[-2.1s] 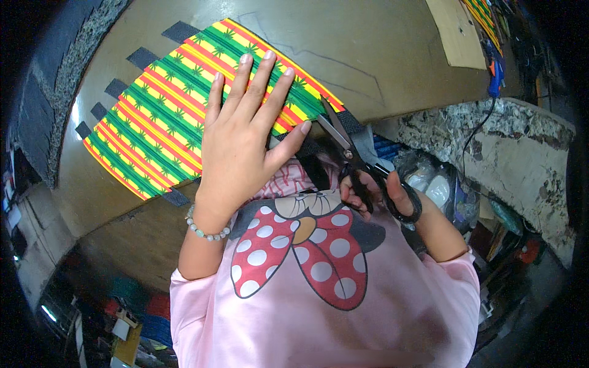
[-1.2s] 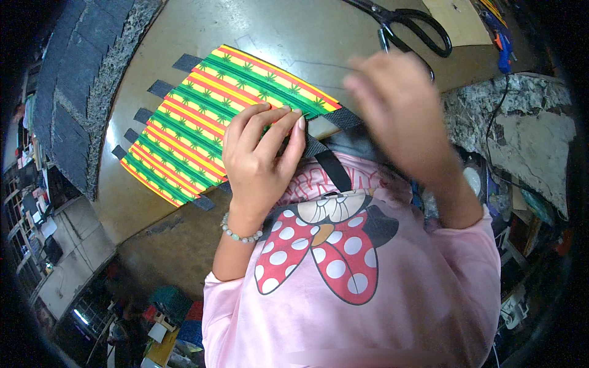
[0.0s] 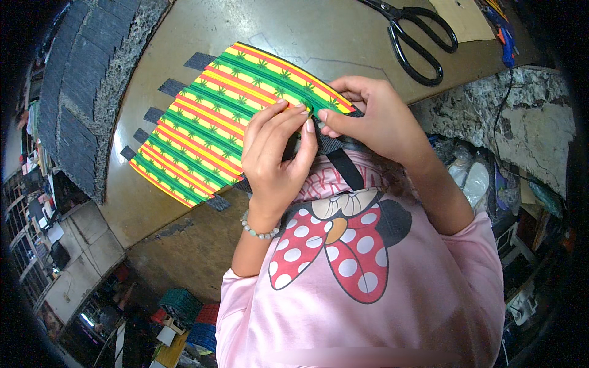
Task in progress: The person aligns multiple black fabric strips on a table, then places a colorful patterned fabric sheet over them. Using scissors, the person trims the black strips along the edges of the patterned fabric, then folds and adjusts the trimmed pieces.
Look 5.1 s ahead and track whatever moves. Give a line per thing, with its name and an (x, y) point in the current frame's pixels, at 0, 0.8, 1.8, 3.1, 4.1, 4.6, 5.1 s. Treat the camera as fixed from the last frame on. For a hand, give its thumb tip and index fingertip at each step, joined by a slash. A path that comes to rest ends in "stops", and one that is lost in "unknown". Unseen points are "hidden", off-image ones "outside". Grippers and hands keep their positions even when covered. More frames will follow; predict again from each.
striped leaf-patterned fabric with black strips: (226, 122) (225, 122) (225, 124) (223, 126) (224, 128) (216, 130) (214, 131)
large black scissors: (398, 18) (398, 18) (398, 18) (398, 18) (401, 24) (267, 29) (290, 42)
left hand: (309, 124)/(304, 115) (314, 122)/(308, 116) (321, 135)/(322, 116) (293, 135)/(310, 106) (322, 134)/(320, 105) (290, 97)/(265, 70) (293, 99)/(271, 70)
right hand: (319, 117)/(315, 99) (325, 106)/(317, 107) (324, 107)/(318, 102) (353, 144)/(339, 113) (413, 43)/(421, 18) (286, 52)/(297, 11) (319, 54)/(331, 39)

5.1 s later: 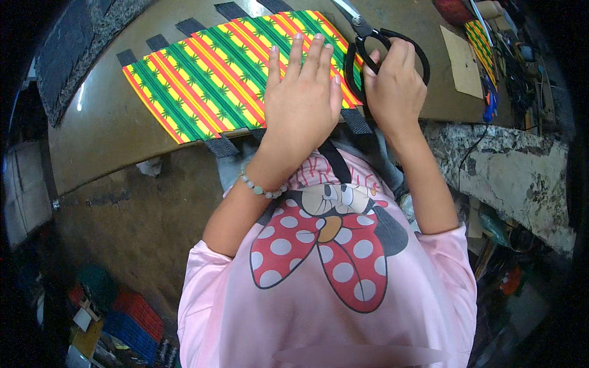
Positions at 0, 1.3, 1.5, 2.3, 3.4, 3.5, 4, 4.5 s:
striped leaf-patterned fabric with black strips: (239, 75) (271, 78) (272, 80) (278, 74) (277, 74) (276, 74) (273, 78) (268, 78)
large black scissors: (368, 33) (423, 63) (420, 133) (387, 147) stops
left hand: (335, 78)/(326, 48) (330, 130)/(350, 107) (329, 130)/(348, 108) (337, 124)/(354, 104) (339, 123)/(354, 105) (339, 123)/(354, 106) (328, 128)/(354, 106) (328, 133)/(348, 107)
right hand: (367, 55)/(388, 49) (415, 80)/(434, 79) (419, 159)/(428, 141) (375, 163)/(371, 173) (370, 171)/(372, 166) (370, 170)/(374, 165) (369, 165)/(371, 172) (374, 160)/(379, 173)

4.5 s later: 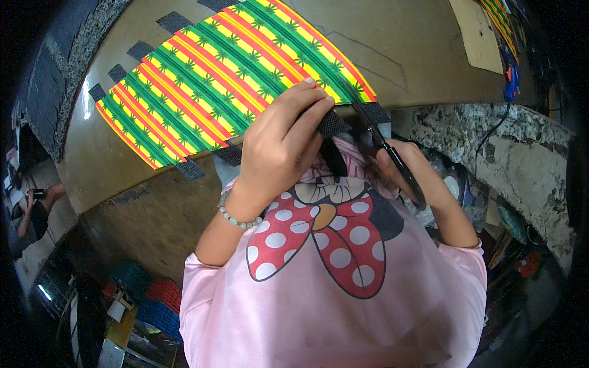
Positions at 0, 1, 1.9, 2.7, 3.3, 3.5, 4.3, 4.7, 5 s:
large black scissors: (378, 139) (372, 173) (367, 157) (369, 157) (372, 160) (375, 162) (372, 161) (378, 154) (392, 194)
left hand: (311, 129)/(327, 101) (295, 136)/(298, 107) (307, 134)/(319, 114) (310, 131)/(324, 111) (311, 130)/(326, 113) (313, 130)/(325, 111) (310, 132)/(323, 114) (276, 146)/(287, 103) (277, 147)/(289, 118)
right hand: (368, 156)/(378, 166) (365, 204)/(371, 182) (371, 164)/(353, 181) (355, 176)/(361, 172) (349, 179)/(366, 171) (351, 180)/(366, 173) (348, 174)/(362, 178) (367, 178)/(374, 172) (383, 216)/(385, 191)

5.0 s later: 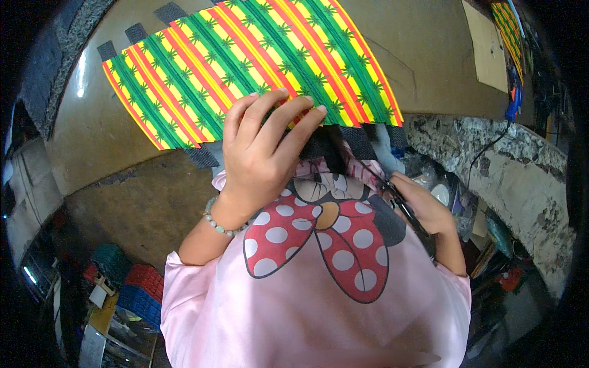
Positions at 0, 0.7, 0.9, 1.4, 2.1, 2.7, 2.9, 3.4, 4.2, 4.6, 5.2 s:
striped leaf-patterned fabric with black strips: (252, 74) (260, 65) (266, 65) (266, 62) (265, 61) (260, 59) (256, 61) (252, 63) (257, 54) (262, 67) (280, 61)
large black scissors: (394, 193) (366, 177) (372, 183) (373, 157) (364, 148) (365, 166) (352, 153) (346, 147) (352, 146) (370, 190) (345, 153)
left hand: (296, 135)/(316, 108) (305, 116)/(321, 89) (312, 106)/(322, 87) (312, 111)/(324, 90) (304, 116)/(321, 94) (290, 120)/(301, 97) (291, 123)/(301, 101) (291, 125)/(300, 101) (290, 134)/(289, 97) (257, 146)/(275, 113) (269, 140)/(295, 110)
right hand: (384, 213)/(387, 190) (349, 193)/(358, 184) (367, 209)/(356, 194) (363, 179)/(363, 177) (347, 162)/(362, 176) (357, 190)/(353, 176) (343, 170)/(339, 170) (332, 173)/(338, 166) (332, 157)/(338, 170) (363, 216)/(366, 191) (340, 174)/(326, 151)

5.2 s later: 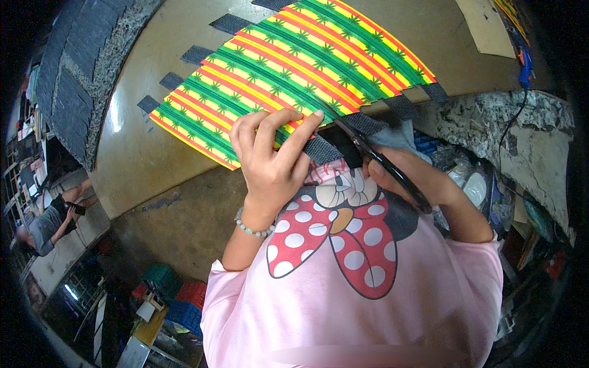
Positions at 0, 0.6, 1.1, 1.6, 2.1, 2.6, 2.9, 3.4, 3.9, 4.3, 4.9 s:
striped leaf-patterned fabric with black strips: (294, 77) (295, 79) (292, 78) (290, 77) (292, 78) (294, 77) (293, 68) (294, 73) (299, 64) stops
large black scissors: (366, 149) (369, 150) (368, 146) (360, 156) (362, 154) (360, 154) (362, 148) (365, 166) (350, 148) stops
left hand: (298, 147)/(315, 118) (297, 147)/(314, 117) (300, 143)/(300, 119) (304, 143)/(306, 125) (304, 143)/(307, 126) (303, 138)/(307, 122) (292, 148)/(287, 124) (288, 148)/(290, 129) (293, 138)/(294, 121) (293, 137)/(295, 120) (279, 147)/(276, 129)
right hand: (361, 168)/(351, 151) (357, 166)/(369, 170) (365, 174)/(372, 168) (348, 178)/(356, 172) (345, 175)/(364, 171) (342, 172)/(358, 174) (350, 166)/(359, 166) (363, 200)/(374, 182) (343, 166)/(355, 168) (341, 161)/(360, 170) (347, 172)/(362, 170)

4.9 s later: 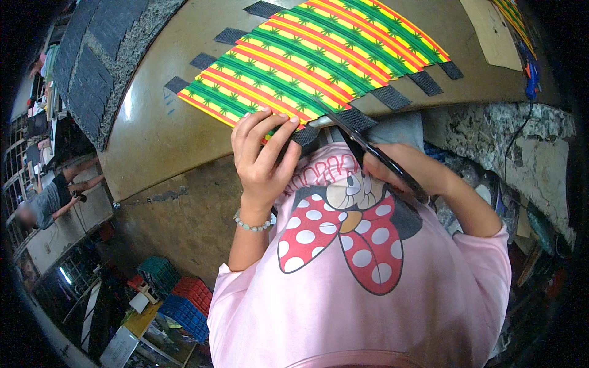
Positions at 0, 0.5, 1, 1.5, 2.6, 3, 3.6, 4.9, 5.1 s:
large black scissors: (364, 144) (357, 152) (358, 150) (357, 147) (376, 179) (349, 157) (352, 155) stops
right hand: (358, 169)/(371, 170) (343, 169)/(361, 169) (346, 170)/(371, 163) (344, 165)/(373, 172) (373, 207)/(383, 187) (346, 185)/(357, 178) (351, 181)/(362, 178) (346, 176)/(364, 171) (341, 173)/(362, 176)

